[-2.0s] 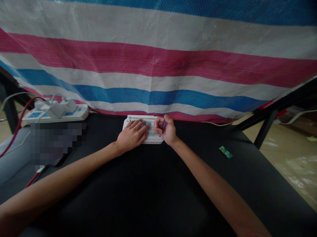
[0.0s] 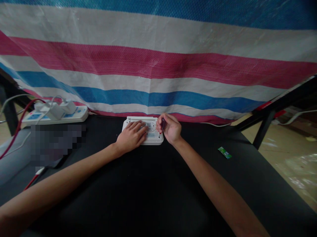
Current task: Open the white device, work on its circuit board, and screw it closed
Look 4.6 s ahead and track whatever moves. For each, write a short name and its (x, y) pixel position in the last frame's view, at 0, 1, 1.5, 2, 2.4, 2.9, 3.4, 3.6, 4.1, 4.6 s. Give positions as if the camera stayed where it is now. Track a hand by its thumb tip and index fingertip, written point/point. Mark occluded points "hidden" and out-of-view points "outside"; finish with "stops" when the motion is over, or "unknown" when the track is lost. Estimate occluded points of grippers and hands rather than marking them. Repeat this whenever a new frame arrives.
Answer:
right hand: (164, 113)/(162, 123) (161, 115)/(163, 120) (160, 116)/(163, 120) (164, 112)/(162, 122) (157, 120)/(160, 123) (161, 116)/(163, 124) (162, 115)/(163, 120) (164, 113)/(162, 121) (162, 115)/(164, 118) (165, 113)/(161, 121)

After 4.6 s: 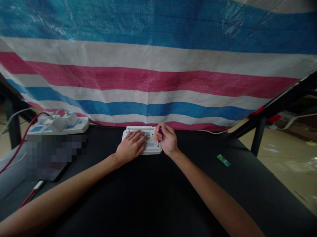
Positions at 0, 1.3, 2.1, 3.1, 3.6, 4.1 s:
small purple-handled screwdriver: (160, 135) (161, 134) (162, 134) (167, 132) (162, 134) (161, 135)
right hand: (162, 124)/(159, 130) (164, 123)/(161, 131) (167, 124)/(162, 129) (177, 118)/(168, 129) (166, 124)/(162, 130) (164, 124)/(161, 131)

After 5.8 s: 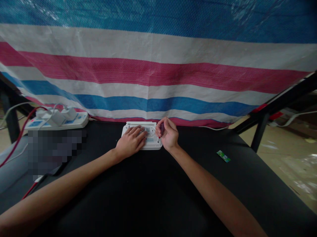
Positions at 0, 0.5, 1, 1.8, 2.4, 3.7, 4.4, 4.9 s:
left hand: (145, 140)/(147, 133) (145, 140)/(147, 133) (146, 155)/(151, 143) (145, 139)/(145, 132) stops

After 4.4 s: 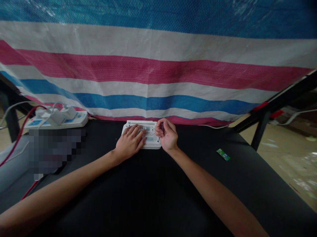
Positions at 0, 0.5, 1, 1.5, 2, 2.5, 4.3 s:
small purple-handled screwdriver: (161, 130) (162, 131) (162, 130) (163, 129) (167, 126) (168, 130) (168, 129)
left hand: (145, 139)/(145, 131) (145, 138)/(146, 131) (145, 138)/(146, 130) (145, 139)/(146, 130) (145, 138)/(146, 130) (155, 142)/(160, 143) (125, 127)/(122, 131)
right hand: (165, 120)/(160, 125) (167, 118)/(163, 124) (165, 121)/(163, 126) (170, 117)/(163, 124) (178, 111)/(168, 121) (188, 106)/(177, 119) (179, 111)/(175, 121)

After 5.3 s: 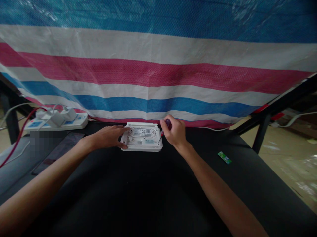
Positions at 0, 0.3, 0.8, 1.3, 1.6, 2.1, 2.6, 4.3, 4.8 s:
small purple-handled screwdriver: (165, 129) (162, 131) (161, 131) (149, 129) (136, 130) (128, 131) (126, 130) (121, 131) (120, 132)
left hand: (126, 147)/(131, 129) (125, 147)/(131, 129) (126, 147)/(131, 128) (121, 125)/(122, 124) (117, 130)/(119, 132) (128, 145)/(127, 143) (128, 131)/(135, 125) (124, 122)/(122, 129) (124, 124)/(123, 130)
right hand: (160, 121)/(163, 127) (156, 125)/(158, 132) (156, 136)/(161, 142) (141, 128)/(143, 130) (127, 131)/(132, 134) (128, 126)/(127, 124) (147, 127)/(145, 128) (145, 132)/(141, 133) unknown

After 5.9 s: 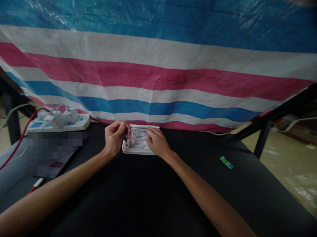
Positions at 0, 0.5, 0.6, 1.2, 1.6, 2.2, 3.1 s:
left hand: (127, 124)/(129, 129) (125, 133)/(129, 127) (126, 133)/(129, 127) (126, 135)/(127, 125) stops

